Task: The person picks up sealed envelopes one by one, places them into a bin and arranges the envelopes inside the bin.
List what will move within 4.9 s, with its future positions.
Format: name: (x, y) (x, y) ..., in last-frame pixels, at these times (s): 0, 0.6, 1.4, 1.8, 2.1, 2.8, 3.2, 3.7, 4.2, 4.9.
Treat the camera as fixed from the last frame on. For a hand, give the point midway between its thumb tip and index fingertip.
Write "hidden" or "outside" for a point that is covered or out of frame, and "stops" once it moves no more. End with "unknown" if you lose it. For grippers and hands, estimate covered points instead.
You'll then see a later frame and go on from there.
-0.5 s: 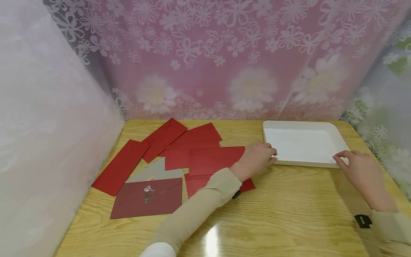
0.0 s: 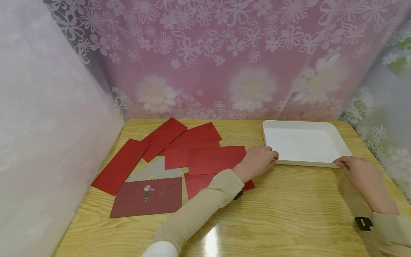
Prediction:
white rectangular tray: (306, 143) (302, 147) (294, 152) (289, 154) (285, 155) (279, 158) stops
left hand: (279, 161) (274, 163) (266, 169) (262, 171) (258, 174) (250, 177) (249, 178) (248, 179) (249, 179) (210, 152)
right hand: (339, 163) (336, 167) (328, 172) (323, 176) (319, 177) (311, 180) (300, 179) stops

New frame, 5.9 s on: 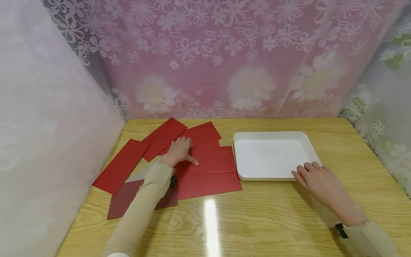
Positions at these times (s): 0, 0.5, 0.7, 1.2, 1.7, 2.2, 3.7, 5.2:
red envelope: (206, 160) (205, 159) (204, 157) (198, 143) (217, 141) (253, 133) (270, 163) (269, 162)
left hand: (199, 156) (199, 154) (197, 155) (192, 135) (213, 129) (244, 122) (261, 156) (199, 131)

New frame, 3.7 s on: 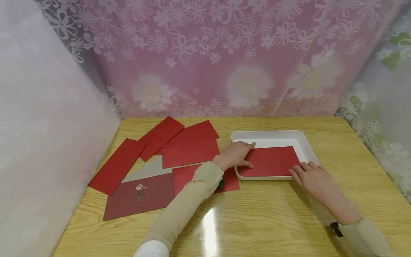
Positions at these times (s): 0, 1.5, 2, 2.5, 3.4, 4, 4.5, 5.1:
red envelope: (191, 153) (191, 153) (191, 153) (192, 153) (190, 142) (199, 130) (228, 133) (265, 131)
left hand: (259, 155) (197, 130) (189, 143) (187, 149) (189, 131) (193, 122) (223, 122) (255, 121)

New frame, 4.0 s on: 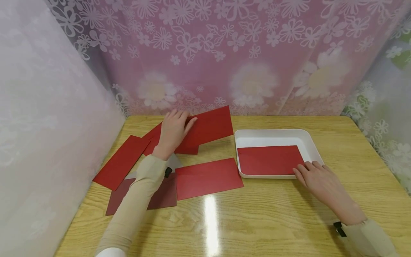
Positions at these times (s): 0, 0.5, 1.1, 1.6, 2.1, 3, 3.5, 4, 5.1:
red envelope: (202, 128) (231, 131) (269, 130) (275, 149) (273, 158) (271, 161) stops
left hand: (197, 120) (227, 120) (259, 120) (271, 136) (270, 145) (262, 135) (247, 131) (225, 134) (202, 171)

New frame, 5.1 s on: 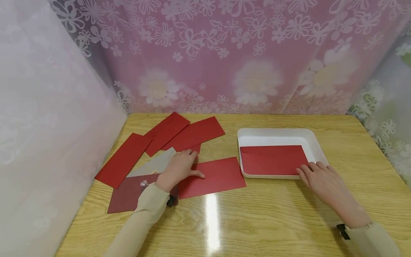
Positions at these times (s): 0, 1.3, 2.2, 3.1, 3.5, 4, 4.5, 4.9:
red envelope: (211, 177) (205, 158) (213, 143) (277, 130) (289, 140) (277, 156) (275, 160) (274, 160)
left hand: (204, 171) (201, 147) (207, 131) (261, 118) (274, 129) (271, 142) (265, 150) (262, 142)

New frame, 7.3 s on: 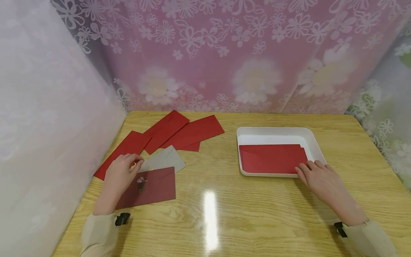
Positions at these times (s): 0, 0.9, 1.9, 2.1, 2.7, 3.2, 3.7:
maroon envelope with flower decoration: (141, 188) (142, 189) (147, 190) (149, 192) (155, 183) (159, 175) (166, 165)
left hand: (148, 162) (156, 181) (154, 183) (157, 182) (162, 169) (166, 161) (173, 152)

